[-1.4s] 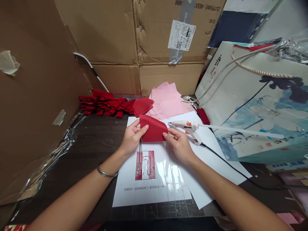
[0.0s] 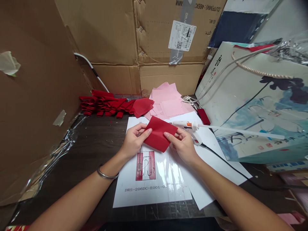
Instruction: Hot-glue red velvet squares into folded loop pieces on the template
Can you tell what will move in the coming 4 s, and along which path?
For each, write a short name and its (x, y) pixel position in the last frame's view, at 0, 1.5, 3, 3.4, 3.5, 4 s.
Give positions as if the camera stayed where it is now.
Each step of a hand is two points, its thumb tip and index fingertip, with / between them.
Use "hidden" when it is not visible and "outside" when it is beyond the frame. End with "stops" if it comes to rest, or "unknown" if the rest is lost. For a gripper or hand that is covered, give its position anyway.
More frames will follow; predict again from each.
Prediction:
left hand: (153, 131)/(153, 131) (153, 137)/(155, 133) (154, 140)/(156, 141) (154, 141)/(155, 140) (154, 141)/(155, 139) (155, 143)/(159, 137)
right hand: (166, 133)/(163, 129) (159, 147)/(152, 138) unknown

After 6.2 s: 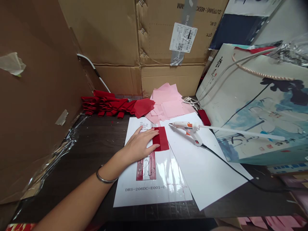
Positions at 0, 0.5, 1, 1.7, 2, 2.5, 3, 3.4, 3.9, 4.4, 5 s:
left hand: (158, 145)/(160, 132) (158, 146)/(161, 134) (160, 145)/(161, 133) (159, 146)/(160, 133) (160, 146)/(160, 132) (160, 146)/(161, 133) (161, 147)/(161, 133) (161, 147)/(161, 132) (160, 146)/(160, 131) (155, 137)/(161, 131) (157, 144)/(160, 131)

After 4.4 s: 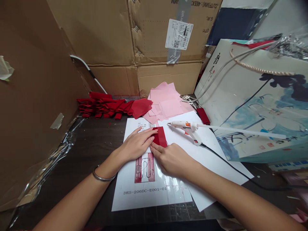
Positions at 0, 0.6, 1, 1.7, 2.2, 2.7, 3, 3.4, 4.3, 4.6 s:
white hot glue gun: (187, 127) (187, 127) (187, 127) (187, 127) (187, 127) (187, 127) (187, 127) (187, 126) (180, 126) (180, 126)
left hand: (153, 138)/(159, 132) (155, 145)/(158, 132) (155, 150)/(158, 132) (149, 134)/(153, 131) (150, 136)/(152, 126) (152, 140)/(157, 136) (157, 147)/(158, 134) (157, 147)/(159, 135) stops
right hand: (162, 158)/(150, 146) (164, 156)/(152, 152) (163, 151)/(150, 145) (164, 152)/(150, 145) (163, 152)/(150, 145) (163, 164)/(152, 153) (189, 153)/(191, 146) (185, 131)/(183, 131) (178, 131)/(170, 127) (177, 131)/(172, 131)

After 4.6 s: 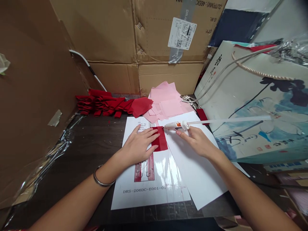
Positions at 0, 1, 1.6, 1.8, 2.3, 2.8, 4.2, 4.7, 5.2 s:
white hot glue gun: (180, 126) (182, 130) (188, 140) (188, 142) (188, 142) (188, 140) (175, 143) (172, 157) (189, 129)
right hand: (178, 131)/(173, 131) (179, 133)/(179, 139) (186, 146)/(195, 152) (186, 147)/(195, 153) (186, 147)/(191, 152) (185, 147)/(193, 153) (184, 144)/(172, 139) (185, 152)/(171, 148) (187, 136)/(182, 133)

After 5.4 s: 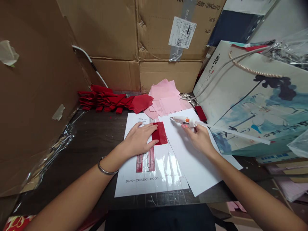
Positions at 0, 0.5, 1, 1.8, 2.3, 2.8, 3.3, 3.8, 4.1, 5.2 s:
left hand: (157, 140)/(159, 128) (158, 141)/(159, 129) (158, 142)/(159, 129) (154, 139)/(155, 128) (152, 139)/(152, 127) (149, 134)/(154, 128) (152, 134)/(156, 128) (152, 134)/(156, 129) (152, 135)/(155, 129) (154, 136)/(155, 128)
right hand: (184, 125)/(183, 127) (186, 148)/(186, 138) (168, 130)/(162, 135) (162, 134)/(155, 128) (159, 136)/(153, 129) (159, 136)/(153, 130) (160, 139)/(153, 136) (165, 149)/(155, 143) (164, 153)/(154, 144) (165, 150)/(156, 146)

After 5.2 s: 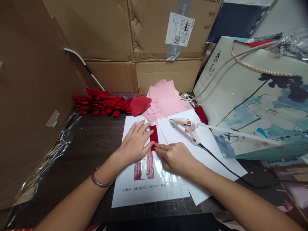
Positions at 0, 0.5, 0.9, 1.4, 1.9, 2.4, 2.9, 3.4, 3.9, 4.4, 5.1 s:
red velvet square: (154, 137) (155, 137) (155, 138) (155, 137) (155, 138) (155, 138) (154, 137) (159, 138) (160, 138) (157, 133) (162, 146)
left hand: (153, 141)/(154, 132) (156, 145)/(154, 132) (155, 142)/(154, 132) (152, 136)/(153, 131) (153, 136)/(154, 133) (153, 137)/(156, 130) (153, 133)/(153, 123) (155, 131)/(152, 130) (152, 138)/(152, 139) (146, 130)/(142, 123) (159, 150)/(163, 143)
right hand: (165, 155)/(155, 150) (167, 157)/(161, 158) (165, 157)/(161, 160) (166, 155)/(158, 157) (165, 155)/(157, 155) (165, 154)/(158, 155) (166, 154)/(156, 154) (157, 146)/(156, 136) (164, 141)/(157, 138) (164, 139)/(161, 140) (166, 140)/(163, 139)

